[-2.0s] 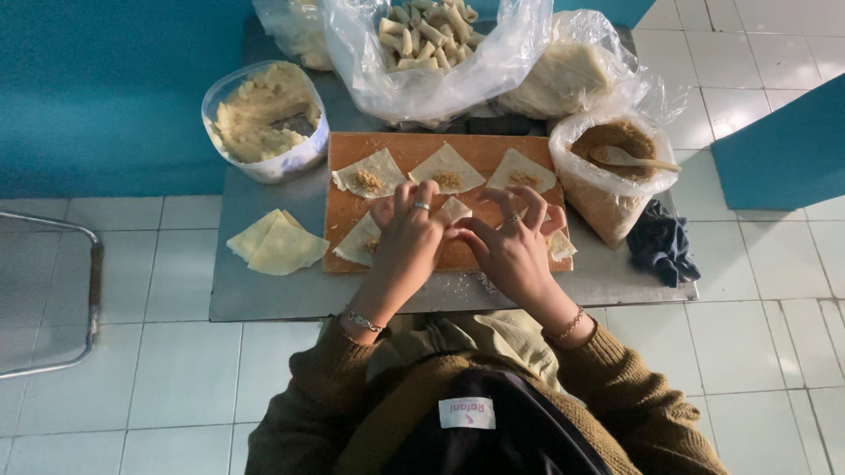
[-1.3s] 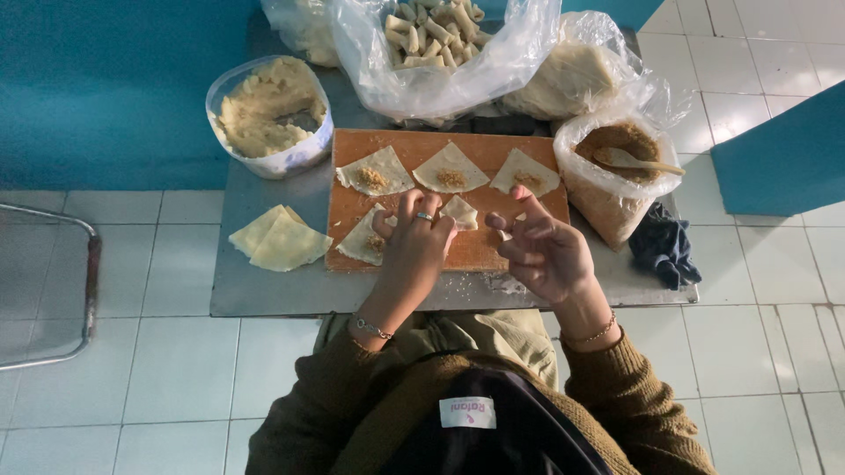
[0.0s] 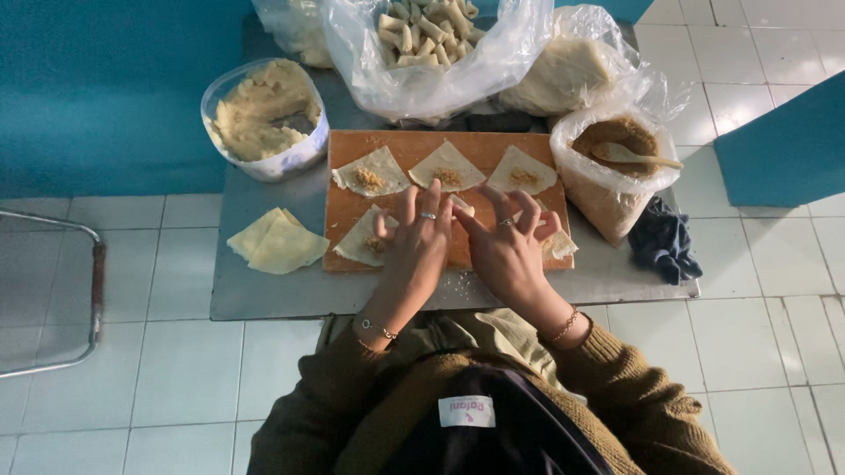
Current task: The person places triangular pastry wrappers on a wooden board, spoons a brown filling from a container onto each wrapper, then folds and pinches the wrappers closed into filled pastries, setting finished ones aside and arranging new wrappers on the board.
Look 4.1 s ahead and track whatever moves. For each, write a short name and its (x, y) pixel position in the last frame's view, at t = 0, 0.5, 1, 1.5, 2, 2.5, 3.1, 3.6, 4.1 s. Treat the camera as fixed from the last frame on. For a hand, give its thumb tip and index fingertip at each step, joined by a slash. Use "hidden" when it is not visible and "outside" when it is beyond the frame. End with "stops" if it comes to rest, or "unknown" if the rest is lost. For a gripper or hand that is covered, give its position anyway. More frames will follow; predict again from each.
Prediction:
filled pastry wrapper: (459, 207) (460, 200) (449, 191) (554, 170) hidden hidden hidden hidden hidden
left hand: (442, 223)/(445, 197) (434, 212)/(445, 179) (408, 225)/(409, 193) (384, 229)/(387, 201) (470, 248)/(468, 234) (508, 234)/(499, 230) (524, 242)/(546, 214) (516, 249)/(531, 233) (512, 258)/(517, 239)
right hand: (477, 234)/(454, 214) (473, 220)/(455, 198) (462, 209)/(451, 188) (559, 173)/(582, 165) (570, 167)/(575, 150) (563, 251)/(569, 245) (539, 237)/(548, 233) (540, 247)/(537, 237) (532, 274)/(535, 240)

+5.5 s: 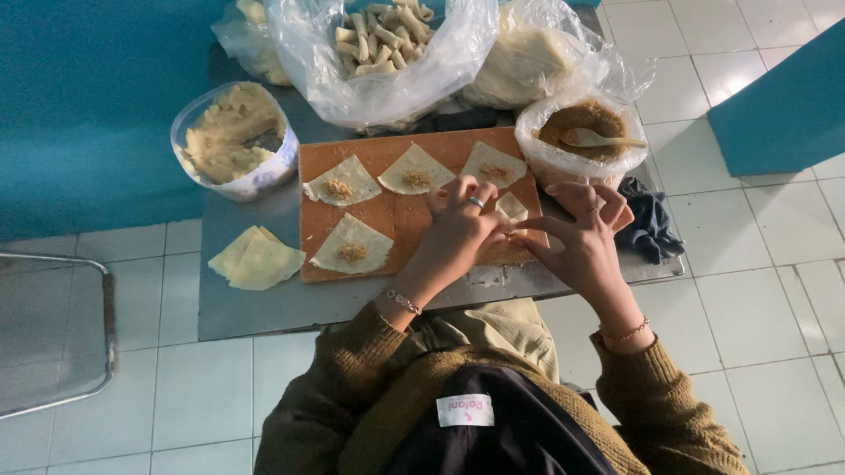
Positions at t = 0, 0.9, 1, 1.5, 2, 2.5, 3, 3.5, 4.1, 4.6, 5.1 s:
filled pastry wrapper: (510, 214) (511, 209) (510, 208) (514, 213) (512, 208) (510, 204) (509, 198) (508, 191) (488, 165) hidden hidden
left hand: (503, 240)/(503, 229) (503, 224)/(506, 211) (503, 222)/(506, 212) (508, 229)/(497, 221) (500, 220)/(498, 220) (506, 213)/(504, 206) (495, 219)/(504, 182) (415, 222)/(416, 203) (323, 249)/(325, 239) (334, 246)/(331, 238) (338, 254)/(332, 246)
right hand: (517, 245)/(521, 223) (518, 234)/(519, 218) (519, 231)/(520, 216) (521, 231)/(522, 208) (522, 228)/(518, 216) (519, 220)/(516, 209) (530, 220)/(510, 197) (526, 207)/(516, 194) (497, 172)/(508, 158) (437, 103)/(454, 99) (449, 220)/(415, 213)

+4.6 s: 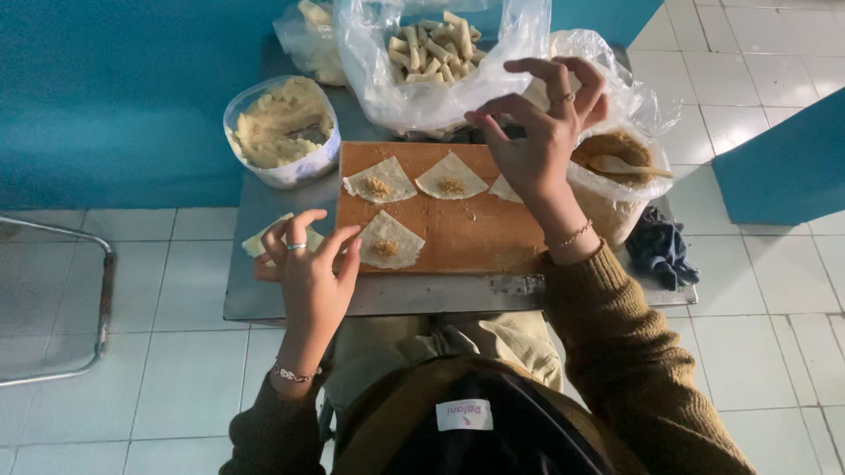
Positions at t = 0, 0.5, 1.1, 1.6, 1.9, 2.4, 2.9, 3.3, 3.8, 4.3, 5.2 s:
filled pastry wrapper: (387, 243) (387, 243) (387, 243) (388, 241) (387, 237) (383, 236) (382, 238) (384, 234) (381, 227) stops
left hand: (356, 244)/(355, 235) (358, 253)/(353, 243) (360, 255)/(351, 257) (373, 250)/(373, 233) (387, 252)/(393, 234) (385, 262)/(395, 229) (379, 262)/(392, 245) (382, 253)/(388, 245) (386, 250)/(384, 244) stops
right hand: (474, 117)/(491, 115) (472, 230)/(439, 219) (452, 259)/(436, 251) (417, 266)/(420, 249) (413, 262)/(410, 240) (413, 261)/(400, 215) (408, 273)/(402, 206) (400, 274)/(388, 230) (404, 251)/(400, 239) (405, 248)/(396, 238) (390, 245)/(393, 239)

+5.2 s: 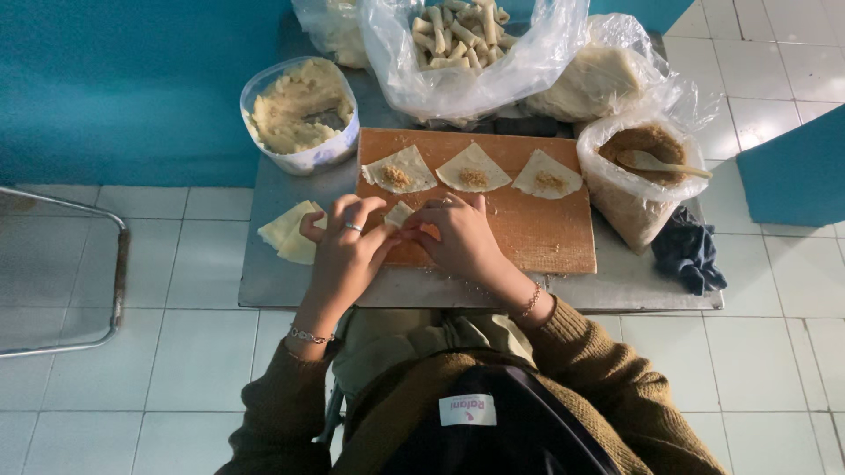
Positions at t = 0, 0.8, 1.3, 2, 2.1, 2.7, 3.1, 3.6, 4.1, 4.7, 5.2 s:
filled pastry wrapper: (400, 218) (400, 213) (402, 211) (399, 205) (402, 199) (413, 177) (528, 18) hidden hidden hidden hidden
left hand: (395, 240)/(393, 234) (398, 232)/(393, 224) (400, 228)/(399, 214) (390, 220)/(396, 199) (378, 212)/(386, 186) (353, 207)/(360, 191) (430, 193)/(419, 188) (429, 174)/(435, 169) (468, 164)/(465, 164) (459, 174)/(470, 162) (462, 171)/(465, 165)
right hand: (404, 235)/(407, 229) (410, 239)/(405, 225) (417, 232)/(404, 214) (420, 220)/(401, 197) (415, 218)/(397, 197) (421, 187)/(409, 173) (543, 60)/(552, 45) (496, 180)/(504, 176) (499, 176)/(501, 156) (490, 168)/(494, 143) (481, 159)/(473, 125)

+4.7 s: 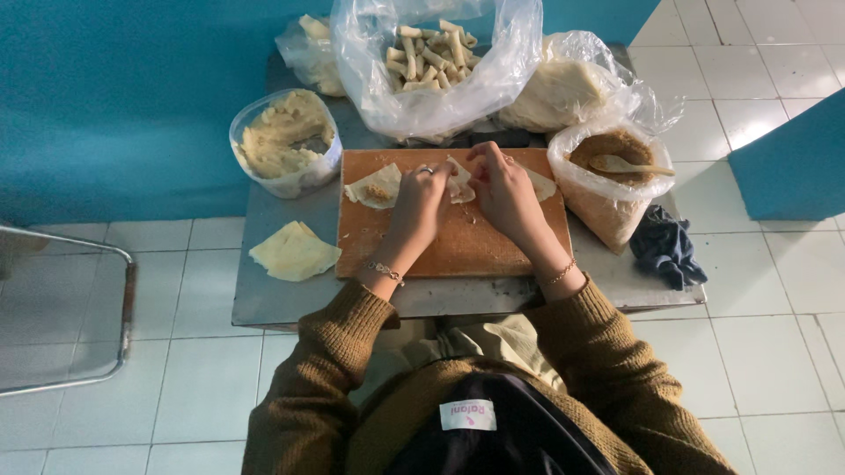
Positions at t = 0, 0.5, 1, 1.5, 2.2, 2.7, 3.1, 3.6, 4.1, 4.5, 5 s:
filled pastry wrapper: (459, 183) (451, 181) (450, 180) (450, 182) (448, 176) (450, 176) (449, 171) (447, 170) stops
left hand: (444, 188)/(454, 177) (447, 186)/(450, 180) (448, 203)/(442, 196) (438, 198)/(434, 193) (446, 188)/(436, 184) (435, 184)/(441, 185) (450, 193)/(443, 183) (440, 176)/(445, 171) (438, 183)/(434, 186) (436, 173)/(438, 167) (430, 178)/(437, 165)
right hand: (474, 180)/(475, 156) (464, 172)/(453, 141) (467, 198)/(459, 163) (464, 208)/(465, 183) (462, 187)/(463, 183) (465, 192)/(460, 192) (456, 197)/(456, 184) (461, 182)/(456, 182) (460, 187)/(457, 181) (458, 183)/(459, 178) (464, 188)/(454, 161)

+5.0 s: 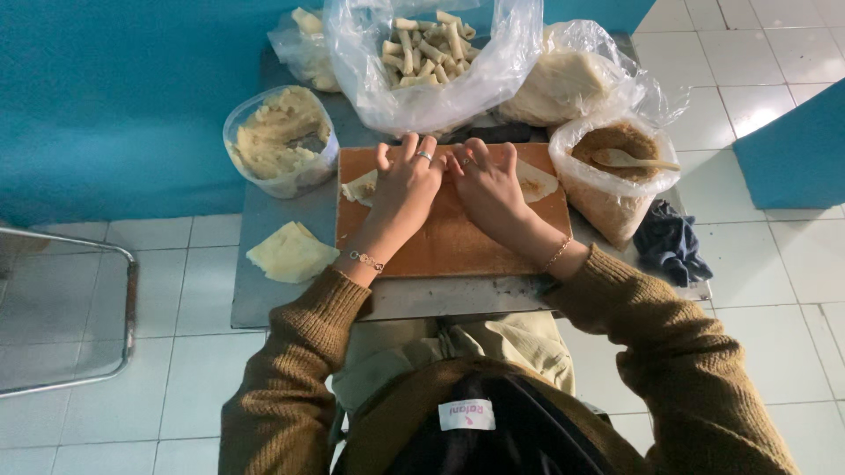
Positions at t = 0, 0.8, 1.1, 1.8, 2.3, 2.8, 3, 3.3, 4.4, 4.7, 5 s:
filled pastry wrapper: (448, 160) (448, 154) (448, 148) (465, 44) hidden hidden hidden hidden hidden hidden hidden
left hand: (430, 174)/(436, 160) (394, 233)/(399, 209) (377, 230)/(381, 212) (348, 206)/(345, 193) (356, 185)/(348, 181) (368, 177)/(368, 176) (375, 177)/(377, 166) (377, 188)/(386, 162) (377, 188)/(378, 180) (376, 203)/(374, 185) (370, 185)/(374, 181)
right hand: (464, 184)/(454, 156) (464, 157)/(451, 150) (457, 152)/(448, 145) (481, 61)/(479, 46) (411, 193)/(423, 185) (403, 188)/(411, 172) (399, 186)/(402, 156) (389, 192)/(390, 147) (390, 207)/(389, 188) (393, 190)/(393, 185) (391, 187)/(393, 186)

